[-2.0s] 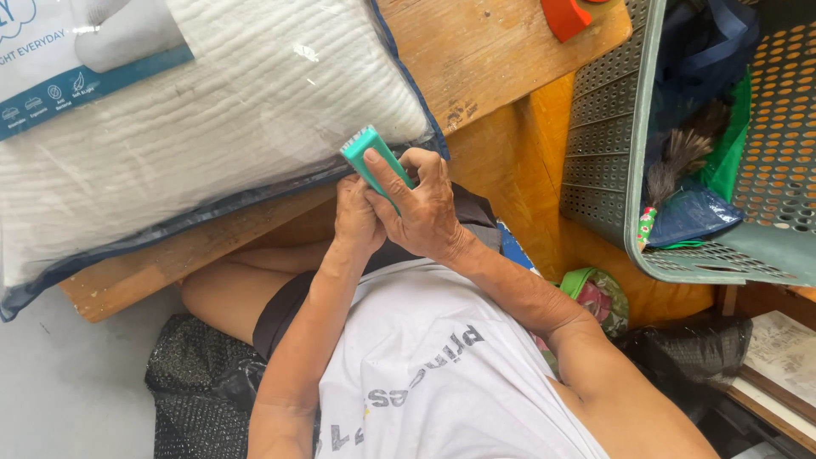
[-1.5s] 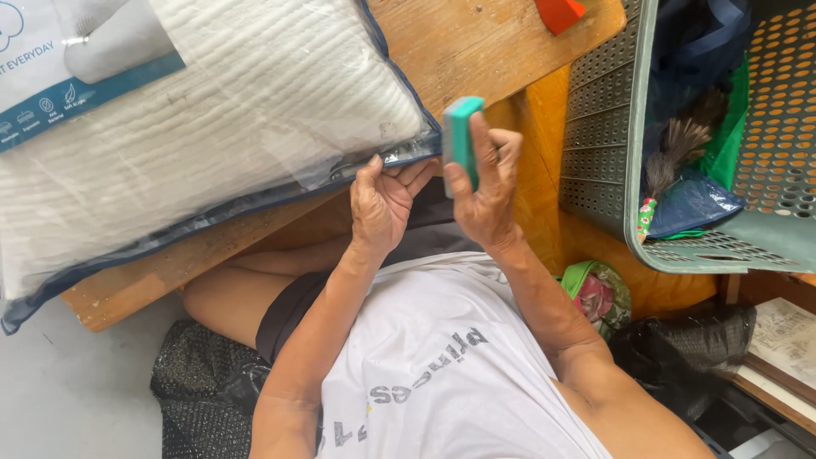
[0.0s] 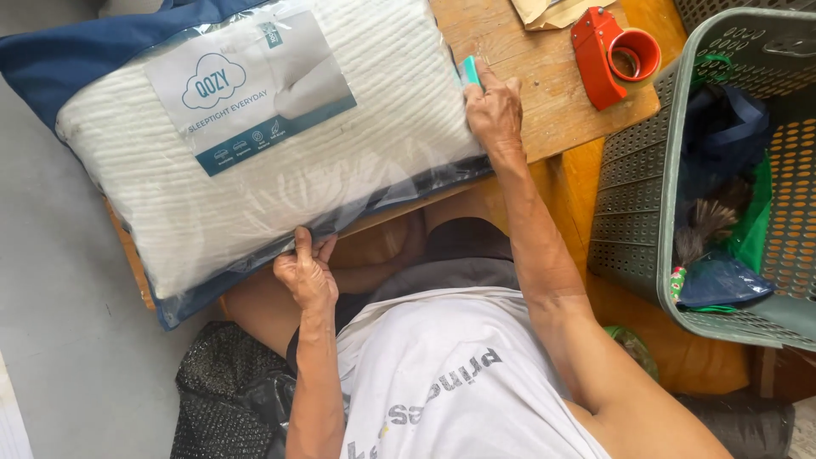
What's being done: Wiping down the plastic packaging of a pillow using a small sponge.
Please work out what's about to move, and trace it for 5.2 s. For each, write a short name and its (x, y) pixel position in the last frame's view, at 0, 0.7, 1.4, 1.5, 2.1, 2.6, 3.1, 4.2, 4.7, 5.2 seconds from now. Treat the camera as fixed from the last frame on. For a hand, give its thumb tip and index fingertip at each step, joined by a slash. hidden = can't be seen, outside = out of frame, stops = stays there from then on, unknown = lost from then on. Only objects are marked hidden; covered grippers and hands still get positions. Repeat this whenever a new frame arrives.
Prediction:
white pillow in clear and navy plastic bag: (261, 134) (283, 147) (275, 146) (276, 144) (291, 139) (292, 144) (292, 136) (261, 138) stops
teal sponge brush: (471, 77) (410, 76) (498, 74) (516, 69) (339, 70) (282, 102) outside (425, 59) (483, 92) (498, 86)
left hand: (301, 229)/(310, 250) (340, 230)/(349, 239) (339, 234)/(347, 244) (347, 238)/(358, 243) (286, 176)/(225, 144) (287, 185)/(231, 161) (295, 187)/(234, 161) (215, 186)/(175, 143) (369, 114)/(346, 56) (414, 123)/(402, 80)
right hand: (476, 83)/(482, 54) (406, 100)/(401, 65) (479, 87)/(504, 60) (499, 86)/(529, 51) (350, 96)/(322, 66) (297, 121)/(275, 97) outside (424, 60)/(428, 27) (467, 115)/(487, 80) (432, 103)/(434, 105)

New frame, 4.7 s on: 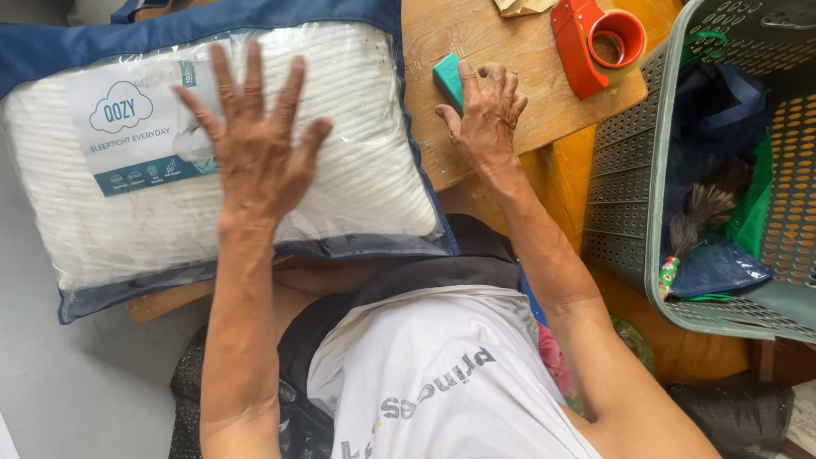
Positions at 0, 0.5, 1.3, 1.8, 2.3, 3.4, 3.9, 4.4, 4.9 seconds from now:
left hand: (323, 116)/(293, 54) (374, 123)/(359, 76) (371, 121)/(357, 73) (371, 122)/(357, 73) (374, 122)/(358, 72) (389, 142)/(360, 73) (383, 139)/(368, 69) (370, 78)/(338, 59) (369, 84)/(336, 53)
right hand: (440, 105)/(458, 67) (391, 100)/(393, 103) (402, 97)/(401, 107) (387, 102)/(392, 102) (384, 91)/(397, 101) (440, 92)/(443, 94) (392, 117)/(401, 78) (396, 108)/(381, 74) (389, 113)/(373, 76)

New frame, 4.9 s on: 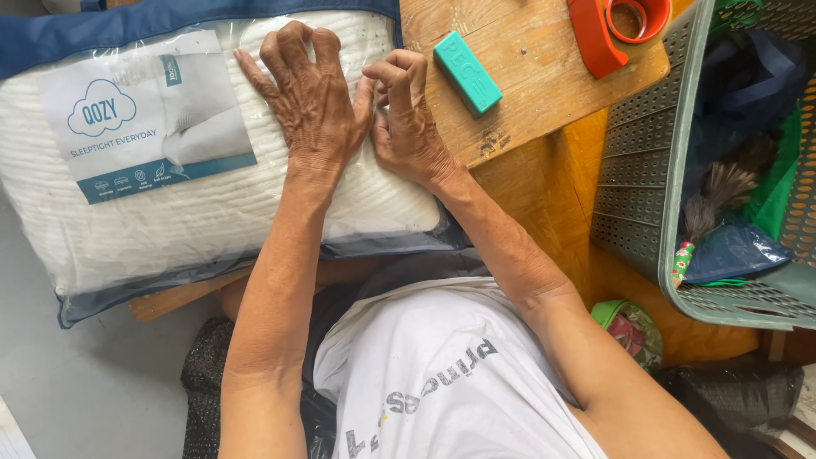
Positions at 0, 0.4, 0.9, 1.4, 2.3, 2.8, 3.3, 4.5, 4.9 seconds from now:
white pillow in clear and navy plastic bag: (201, 153) (201, 153) (206, 145) (214, 141) (261, 146) (280, 131) (280, 122) (298, 126) (298, 126)
teal sponge brush: (467, 73) (467, 73) (440, 101) (402, 63) outside (144, 51) hidden (210, 38) (212, 40)
left hand: (363, 76)/(326, 44) (376, 73)/(325, 46) (119, 181)/(47, 166) (178, 244)/(102, 256) (223, 277)/(141, 284) (264, 266)/(187, 290) (275, 263)/(195, 290) (159, 46)/(169, 30) (162, 59)/(171, 30)
right hand: (386, 108)/(367, 71) (409, 97)/(411, 73) (441, 120)/(456, 102) (417, 81)/(423, 54) outside (193, 73)/(162, 36) unknown

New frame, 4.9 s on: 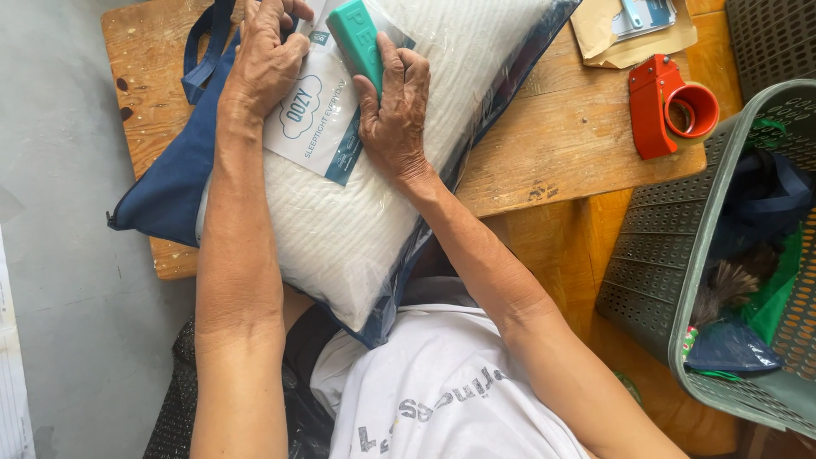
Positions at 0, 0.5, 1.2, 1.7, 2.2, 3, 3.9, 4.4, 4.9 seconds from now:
teal sponge brush: (358, 42) (359, 43) (364, 45) (365, 46) (365, 47) (366, 46) (316, 100) (251, 141) (181, 185)
left hand: (294, 46)/(309, 25) (297, 48)/(311, 34) (314, 24)/(303, 30) (318, 26)/(302, 30) (313, 34)/(308, 32) (270, 10)/(272, 12) (173, 304)/(193, 299) (217, 290)/(197, 260) (234, 267)/(202, 252)
right hand: (363, 76)/(385, 35) (363, 79)/(386, 36) (367, 81)/(391, 40) (367, 81)/(392, 40) (367, 82)/(391, 41) (367, 81)/(391, 41) (329, 135)/(333, 94) (290, 25)/(284, 11) (231, 197)/(197, 171)

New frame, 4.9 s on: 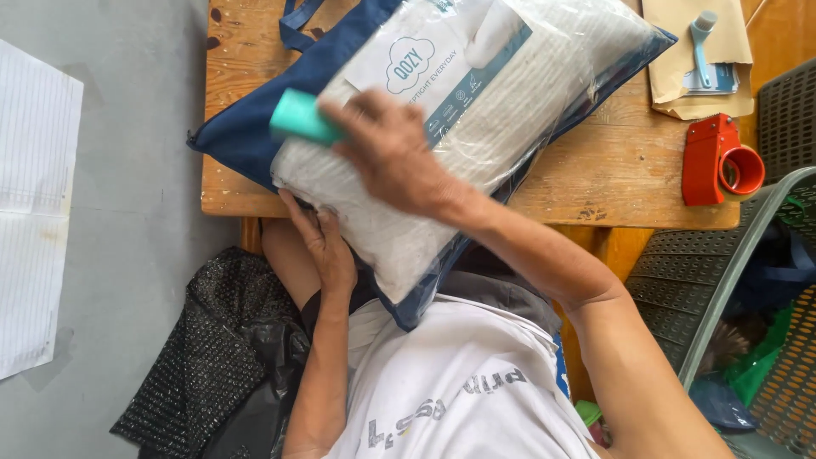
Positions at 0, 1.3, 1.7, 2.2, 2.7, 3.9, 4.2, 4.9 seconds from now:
white pillow in clear and navy plastic bag: (433, 115) (433, 108) (422, 100) (417, 100) (414, 100) (405, 97) (401, 94) (400, 91)
teal sponge brush: (309, 119) (371, 219) (521, 47) (533, 57) (443, 233) (488, 192) (508, 209) (514, 217)
left hand: (319, 214)/(281, 194) (357, 226)/(364, 210) (364, 238)/(342, 217) (372, 215)/(355, 194) (385, 216)/(362, 199) (400, 217)/(377, 192) (409, 205)/(391, 185) (428, 192)/(413, 182)
right hand: (345, 144)/(330, 109) (391, 227)/(384, 189) (515, 66)/(539, 35) (527, 86)/(543, 53) (457, 242)/(449, 203) (484, 212)/(501, 178) (508, 233)/(511, 194) (515, 233)/(517, 199)

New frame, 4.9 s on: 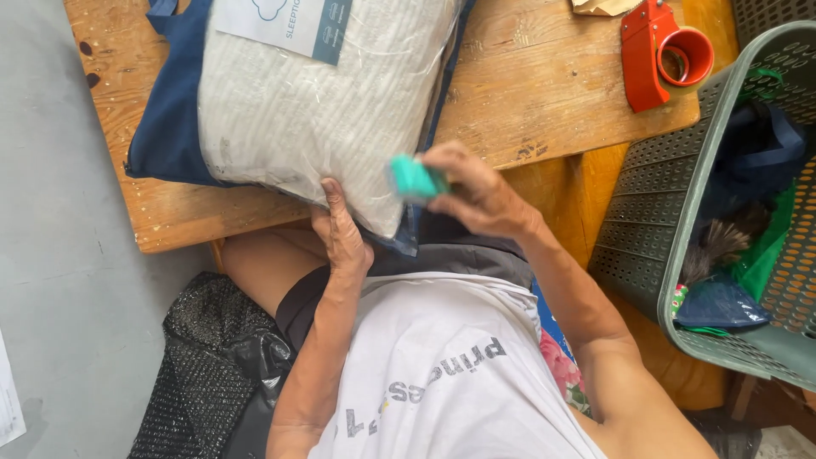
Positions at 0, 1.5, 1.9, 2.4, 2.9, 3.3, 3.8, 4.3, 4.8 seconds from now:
white pillow in clear and navy plastic bag: (306, 66) (297, 84) (307, 65) (299, 75) (293, 95) (290, 103) (291, 106) (291, 108) (287, 120)
teal sponge brush: (418, 180) (421, 63) (382, 179) (432, 56) (410, 239) (369, 114) (375, 115) stops
left hand: (327, 176)/(321, 167) (342, 213)/(328, 224) (369, 214)/(340, 195) (363, 228)/(357, 217) (326, 211)/(344, 191) (359, 184)/(248, 198) (354, 209)/(269, 201) (359, 201)/(291, 164) (305, 243)/(259, 232)
right hand: (425, 196)/(415, 160) (430, 104)/(432, 66) (388, 191)/(380, 152) (424, 92)/(438, 54) (423, 248)/(394, 219) (380, 138)/(386, 88) (380, 139)/(382, 93) stops

